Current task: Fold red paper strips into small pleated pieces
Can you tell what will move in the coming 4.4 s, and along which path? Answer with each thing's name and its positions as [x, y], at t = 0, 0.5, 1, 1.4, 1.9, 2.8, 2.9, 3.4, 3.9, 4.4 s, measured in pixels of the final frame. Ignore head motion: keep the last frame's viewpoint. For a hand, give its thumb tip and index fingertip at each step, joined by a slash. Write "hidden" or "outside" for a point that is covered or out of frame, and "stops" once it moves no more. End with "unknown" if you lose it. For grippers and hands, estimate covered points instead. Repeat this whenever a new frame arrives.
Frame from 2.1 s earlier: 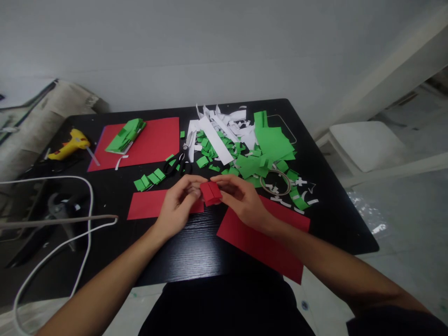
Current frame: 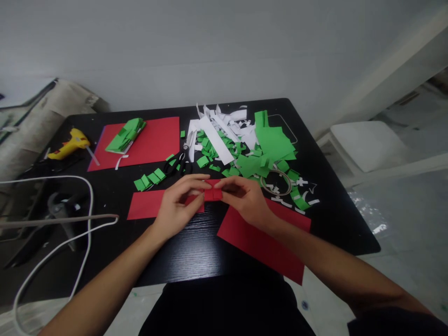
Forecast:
right hand: [215, 195]/[216, 189] [214, 193]/[219, 188] [214, 192]/[220, 186] [214, 192]/[220, 186] [213, 193]/[219, 187] [212, 194]/[220, 180] [213, 194]/[219, 181] [213, 194]/[218, 181] [213, 194]/[220, 185] [214, 193]/[219, 186]

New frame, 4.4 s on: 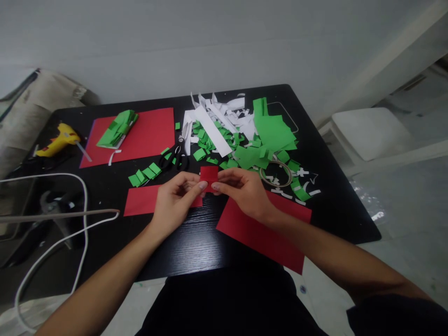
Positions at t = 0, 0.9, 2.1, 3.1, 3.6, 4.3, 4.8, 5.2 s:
right hand: [210, 187]/[216, 179] [209, 186]/[215, 183] [207, 189]/[212, 187] [209, 186]/[215, 184] [209, 186]/[216, 185] [209, 186]/[215, 186] [212, 187]/[209, 179] [210, 193]/[210, 183]

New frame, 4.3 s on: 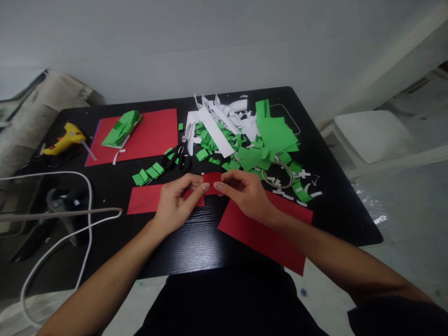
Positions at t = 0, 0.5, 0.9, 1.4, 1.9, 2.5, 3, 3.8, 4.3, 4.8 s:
left hand: [206, 185]/[206, 188] [203, 184]/[207, 178] [207, 188]/[207, 184] [211, 187]/[200, 169] [211, 188]/[211, 180] [209, 186]/[207, 177] [208, 186]/[206, 179] [209, 186]/[211, 183] stops
right hand: [212, 185]/[217, 186] [214, 187]/[212, 179] [213, 192]/[213, 183] [212, 189]/[221, 175] [213, 187]/[211, 178] stops

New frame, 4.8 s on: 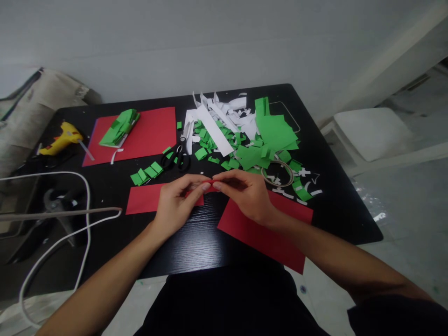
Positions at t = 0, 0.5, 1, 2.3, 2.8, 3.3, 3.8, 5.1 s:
small folded red paper strip: [211, 186] [211, 187] [211, 188] [212, 190] [212, 196] [211, 192] [212, 199] [210, 186]
left hand: [208, 185]/[210, 181] [209, 186]/[211, 182] [208, 187]/[211, 183] [206, 185]/[206, 189] [209, 190]/[209, 192] [203, 188]/[204, 192] [206, 193]/[207, 197] [201, 183]/[203, 183]
right hand: [213, 186]/[213, 179] [211, 186]/[212, 183] [212, 186]/[213, 185] [216, 185]/[217, 187] [214, 190]/[214, 193] [216, 187]/[217, 189] [214, 196]/[214, 196] [215, 182]/[216, 184]

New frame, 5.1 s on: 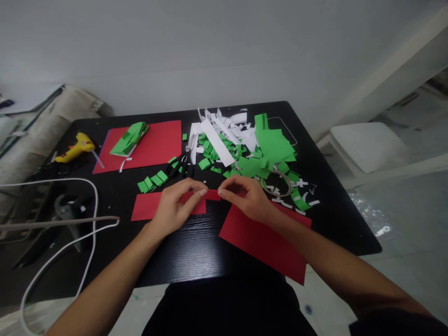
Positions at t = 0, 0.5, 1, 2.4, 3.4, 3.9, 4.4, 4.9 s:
small folded red paper strip: [213, 195] [213, 197] [215, 193] [211, 196] [219, 186] [221, 179] [226, 169] [225, 168]
black-handled scissors: [184, 161] [184, 161] [184, 161] [184, 161] [185, 158] [183, 156] [193, 208] [198, 210]
left hand: [205, 192]/[207, 192] [208, 193]/[211, 188] [208, 191]/[203, 183] [202, 196]/[201, 187] [186, 171]/[175, 167] [184, 173]/[177, 174] [197, 238]/[186, 235] [197, 234]/[188, 240]
right hand: [218, 191]/[219, 192] [216, 199]/[217, 185] [218, 190]/[219, 183] [217, 204]/[225, 190] [224, 188]/[224, 178] [228, 179]/[228, 170] [233, 173]/[235, 165] [233, 171]/[237, 164]

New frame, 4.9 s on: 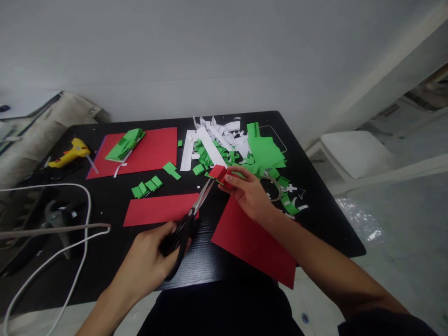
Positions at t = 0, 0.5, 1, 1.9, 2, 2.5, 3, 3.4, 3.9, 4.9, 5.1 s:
small folded red paper strip: [218, 174] [216, 177] [214, 179] [213, 179] [213, 179] [213, 179] [213, 180] [215, 181] [218, 192] [203, 197] [202, 198]
black-handled scissors: [191, 215] [198, 210] [199, 208] [199, 208] [199, 208] [199, 208] [198, 208] [198, 208] [187, 207] [177, 179] [173, 176]
left hand: [190, 238]/[181, 245] [196, 232]/[188, 238] [199, 228]/[190, 236] [198, 226]/[190, 234] [198, 226]/[190, 234] [197, 227]/[189, 235] [198, 227]/[189, 237] [198, 227]/[186, 239] [185, 224]/[190, 238] [202, 203]/[189, 197] [199, 200]/[187, 195]
right hand: [225, 177]/[230, 170] [222, 182]/[226, 173] [220, 185]/[224, 174] [219, 185]/[223, 174] [219, 185]/[223, 174] [219, 186]/[223, 174] [219, 186]/[222, 175] [218, 186]/[223, 175] [217, 188]/[226, 180] [210, 203]/[209, 187] [210, 203]/[208, 189]

